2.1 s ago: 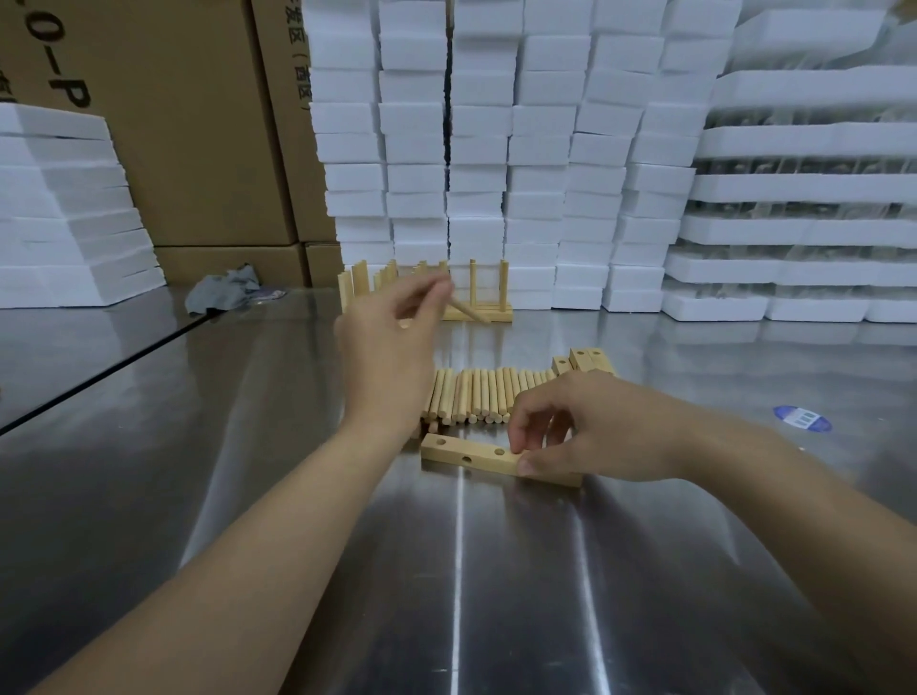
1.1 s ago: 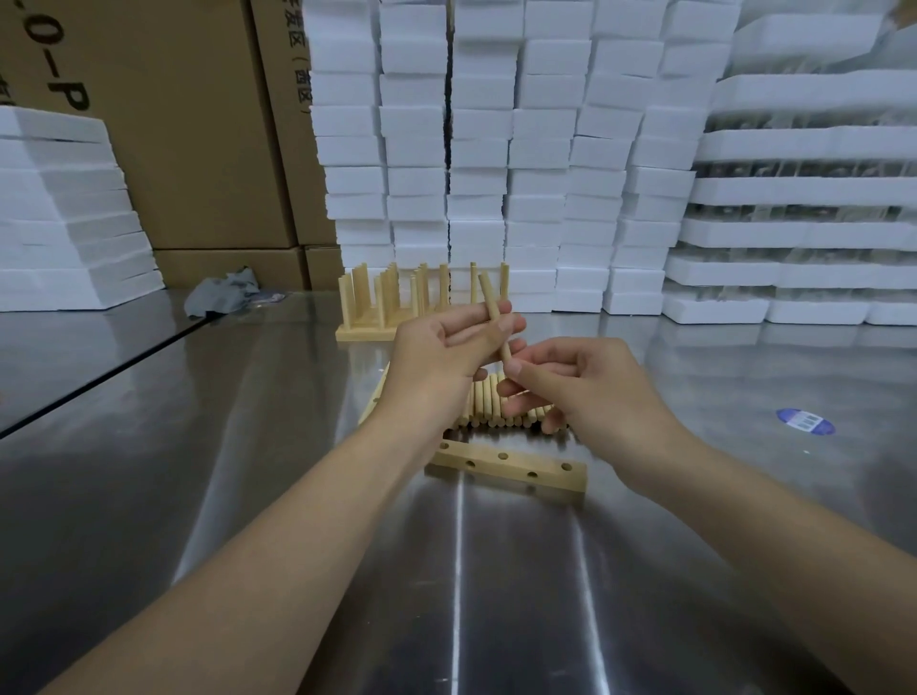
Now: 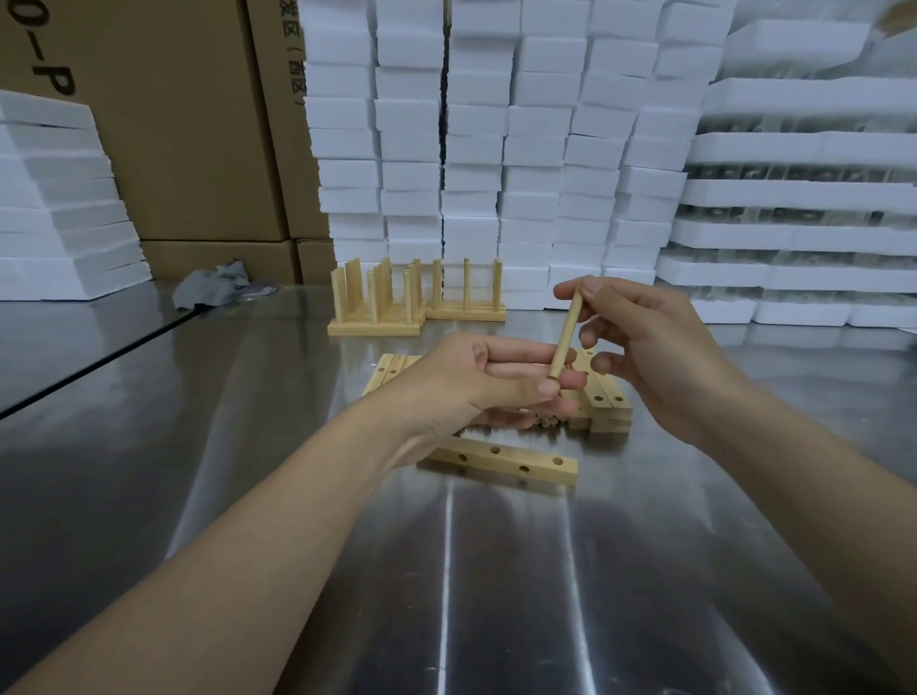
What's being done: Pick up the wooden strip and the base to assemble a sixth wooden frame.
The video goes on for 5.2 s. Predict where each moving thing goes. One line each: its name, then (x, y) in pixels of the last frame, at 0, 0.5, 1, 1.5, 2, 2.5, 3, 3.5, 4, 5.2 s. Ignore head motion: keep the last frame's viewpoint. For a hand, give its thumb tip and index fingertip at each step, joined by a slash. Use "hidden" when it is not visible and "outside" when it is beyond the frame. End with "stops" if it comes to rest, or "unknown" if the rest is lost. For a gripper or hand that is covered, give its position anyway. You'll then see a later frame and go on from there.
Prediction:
wooden base bar with holes: (499, 461) (547, 463) (539, 460) (526, 462) (526, 463) (517, 466) (519, 467) (526, 469) (557, 504) (510, 475)
wooden dowel: (566, 337) (550, 352) (502, 406) (482, 411) (479, 416) (477, 418) (478, 421) (480, 421) (513, 455) (437, 420)
left hand: (557, 391)/(570, 362) (550, 475)/(543, 445) (489, 480)/(488, 455) (470, 487)/(472, 458) (469, 490)/(465, 461) (469, 491)/(461, 465) (474, 492)/(462, 465) (469, 495)/(464, 460) (495, 514)/(494, 475) (439, 488)/(431, 467)
right hand: (585, 284)/(556, 299) (568, 298)/(545, 313) (506, 359)/(498, 373) (483, 372)/(470, 379) (479, 378)/(478, 390) (454, 408)/(467, 430) (456, 415)/(466, 437) (478, 353)/(451, 390) (484, 286)/(460, 364) (538, 420)/(536, 374)

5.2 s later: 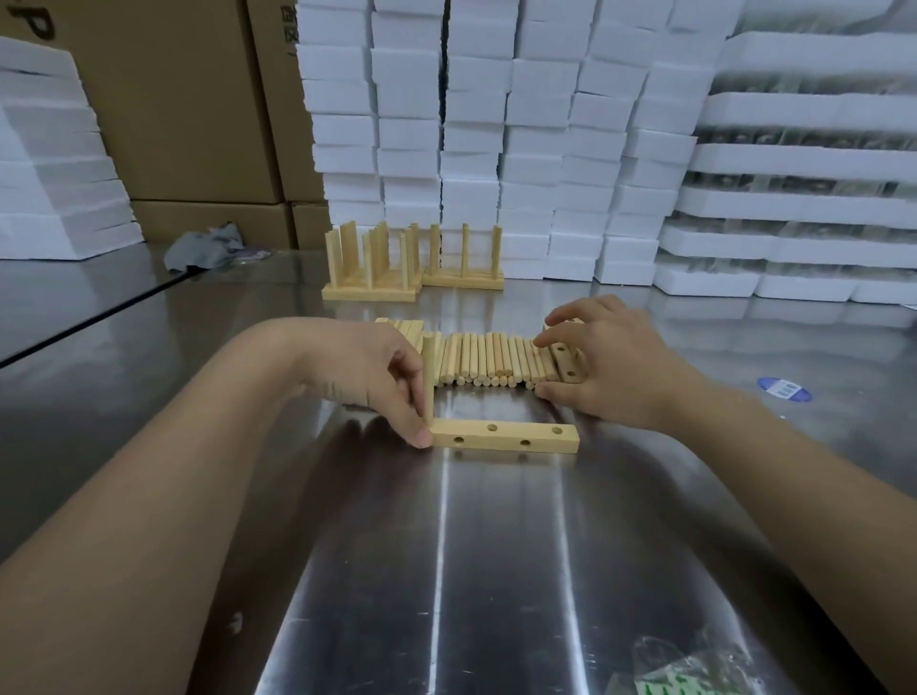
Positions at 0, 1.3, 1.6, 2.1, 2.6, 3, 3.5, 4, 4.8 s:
wooden base bar with holes: (500, 436) (489, 436) (489, 436) (489, 436) (489, 436) (489, 436) (489, 436) (489, 436) (477, 437)
wooden dowel: hidden (469, 323) (474, 339) (483, 339) (497, 368) (493, 381) (490, 383) (487, 385) (482, 386)
left hand: (429, 447)/(422, 427) (464, 270)/(467, 265) (478, 281)/(482, 282) (479, 272)/(492, 286) (484, 335)/(487, 353) (513, 318)/(486, 360) (508, 339)/(492, 371) (499, 344)/(489, 374) (472, 253)/(469, 306)
right hand: (532, 385)/(531, 339) (467, 377)/(483, 354) (487, 327)/(462, 362) (476, 358)/(477, 365) (488, 324)/(495, 341) (483, 348)/(479, 354) (479, 375)/(480, 372) (473, 380)/(482, 382) (444, 319)/(447, 355)

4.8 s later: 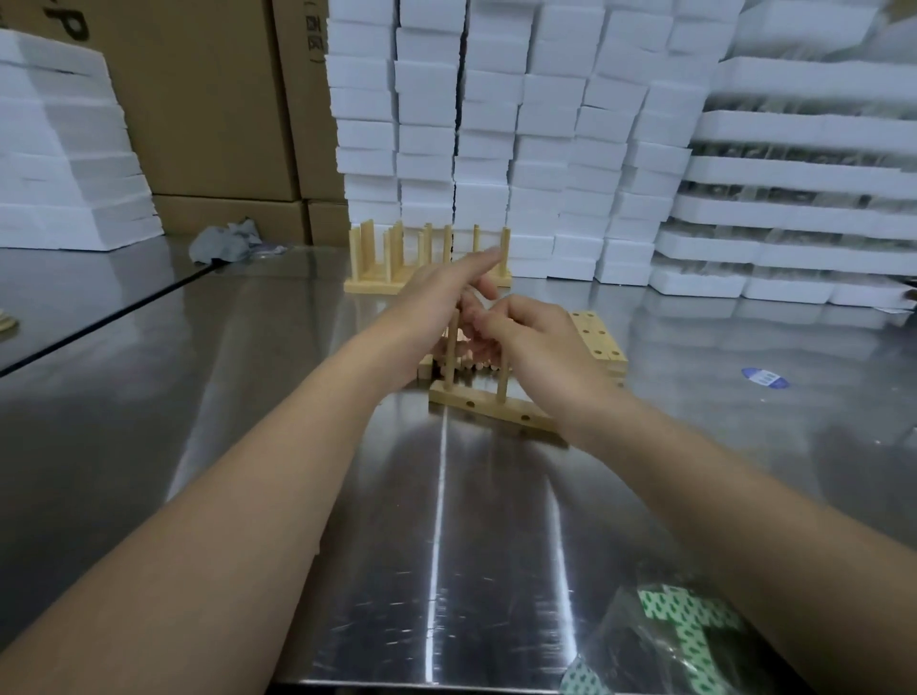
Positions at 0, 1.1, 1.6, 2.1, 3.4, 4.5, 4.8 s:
wooden dowel: (451, 348) hidden hidden (433, 362) stops
wooden dowel: hidden hidden hidden hidden hidden (466, 271) (504, 267)
left hand: (499, 251)/(494, 297) (589, 277)/(568, 304) (584, 273)/(558, 285) (577, 181)/(574, 239) (407, 243)/(444, 307) (423, 254)/(434, 239) (475, 253)/(486, 236)

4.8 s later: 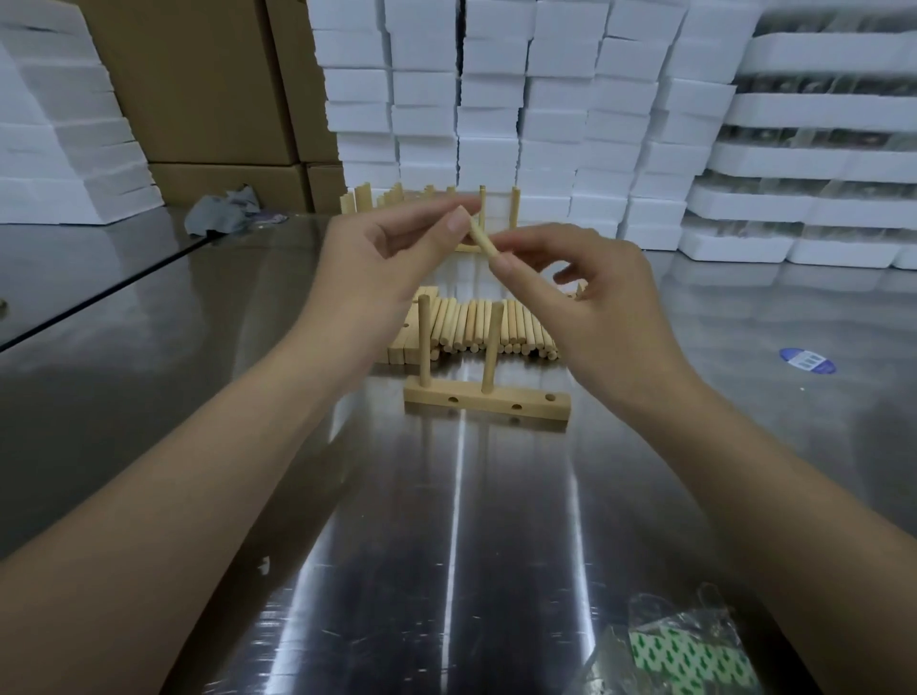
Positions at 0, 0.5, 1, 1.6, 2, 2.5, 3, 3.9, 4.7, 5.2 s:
wooden base bar with holes: (487, 400) (487, 400) (409, 389) (464, 390) (438, 382) (434, 382) (434, 382) (436, 383) stops
wooden dowel: (424, 341) (424, 341) (421, 335) (405, 331) (378, 337) (373, 355) (372, 360) (375, 358) stops
wooden dowel: (493, 347) (493, 347) (486, 342) (468, 339) (442, 331) (437, 332) (439, 331) stops
wooden dowel: (484, 241) (434, 419) (432, 434) (494, 280) (511, 315) (510, 322) (504, 325) (498, 328) (503, 332) (507, 336)
left hand: (454, 223)/(468, 202) (462, 279)/(472, 273) (468, 317)/(459, 343) (462, 301)/(447, 319) (437, 299)/(415, 319) (436, 240)/(432, 293) (444, 263)/(442, 299) (445, 263)/(439, 308) stops
right hand: (505, 255)/(488, 239) (501, 266)/(511, 327) (398, 429)/(411, 428) (488, 282)/(501, 220) (507, 292)/(518, 260) (512, 300)/(523, 275) (505, 304)/(513, 278) (495, 321)/(503, 289) (478, 337)/(495, 341) (485, 310)/(500, 308)

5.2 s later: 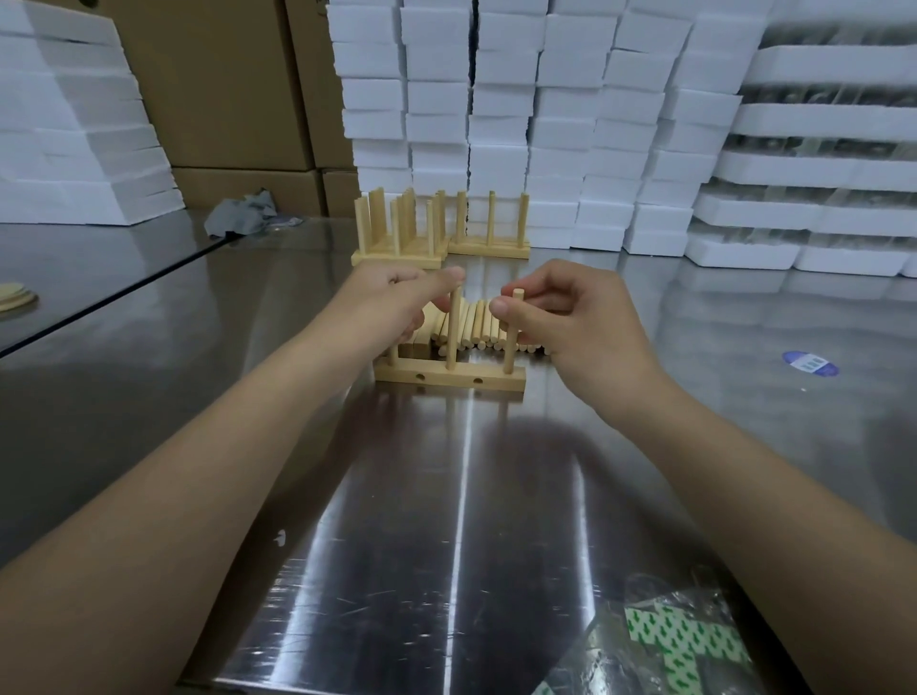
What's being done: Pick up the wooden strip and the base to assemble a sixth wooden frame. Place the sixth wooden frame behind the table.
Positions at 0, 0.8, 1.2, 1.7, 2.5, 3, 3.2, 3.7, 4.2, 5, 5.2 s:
wooden base bar with holes: (450, 374) (459, 379) (482, 388) (482, 390) (476, 391) (479, 392) (477, 395) (469, 276) (498, 259) (483, 249) (483, 249)
wooden dowel: (393, 351) hidden hidden hidden hidden hidden hidden (403, 228) (463, 222) (451, 213) (450, 212)
wooden dowel: (454, 325) (462, 329) (486, 337) (483, 341) (475, 342) (480, 342) (481, 343) (484, 227) (499, 227) (488, 222) (488, 221)
wooden dowel: (513, 331) (521, 332) (546, 332) hidden hidden hidden (541, 355) (551, 224) (534, 229) (522, 224) (521, 223)
left hand: (458, 265)/(452, 310) (467, 278)/(434, 310) (471, 268)/(438, 327) (434, 295)/(449, 318) (418, 285)/(436, 319) (429, 298)/(430, 317) (428, 301)/(432, 326) (280, 247)/(341, 273) (309, 252)/(366, 289) (328, 253)/(377, 291) (332, 255)/(378, 292)
right hand: (493, 306)/(507, 304) (499, 294)/(522, 304) (526, 296)/(548, 307) (507, 288)/(531, 325) (545, 310)/(548, 341) (547, 316)/(562, 337) (548, 310)/(530, 352) (540, 284)/(527, 273) (550, 259)/(549, 268) (538, 253)/(537, 250) (532, 255)/(536, 250)

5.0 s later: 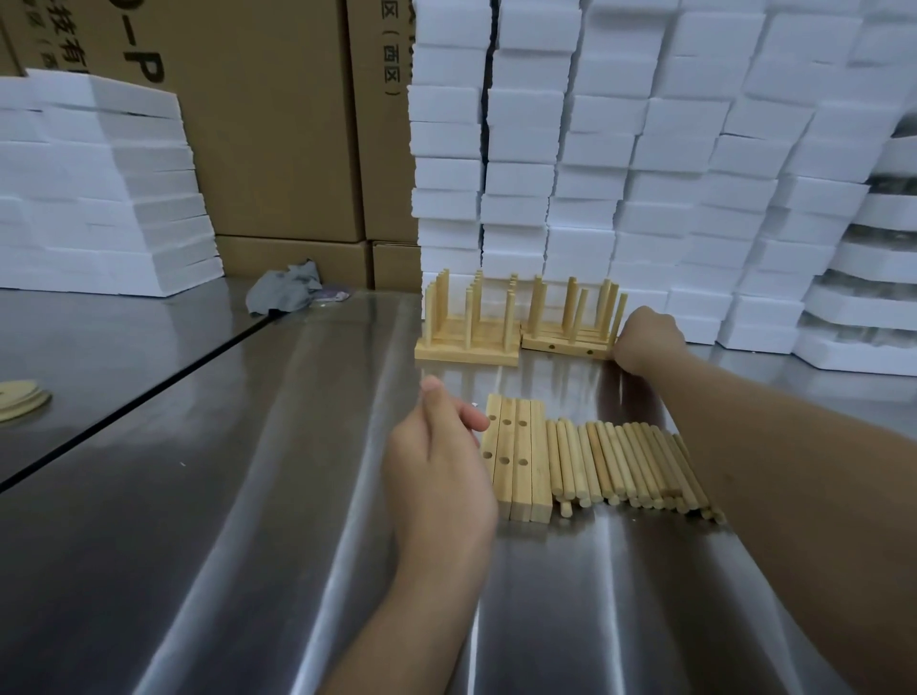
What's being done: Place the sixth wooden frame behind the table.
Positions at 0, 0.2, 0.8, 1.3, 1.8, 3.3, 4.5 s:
wooden base bar with holes: (569, 345) (568, 345) (596, 357) stops
wooden dowel: (536, 305) (535, 305) (558, 315) stops
wooden dowel: (577, 315) (577, 315) (601, 321) stops
wooden dowel: (618, 320) (616, 317) (642, 324) stops
wooden base bar with holes: hidden hidden (776, 462) (776, 462) (773, 469) (687, 553) (665, 561)
left hand: (424, 378)/(482, 427) (428, 380)/(483, 428) (463, 399)/(494, 445) (457, 397)/(483, 443) (464, 399)/(491, 448) (470, 406)/(498, 451) (598, 457)/(601, 435)
right hand: (629, 349)/(630, 346) (621, 351)/(628, 346) (820, 413)/(858, 474) (794, 547)/(767, 463) (791, 539)/(755, 467) (843, 514)/(799, 512) (760, 606)/(751, 579)

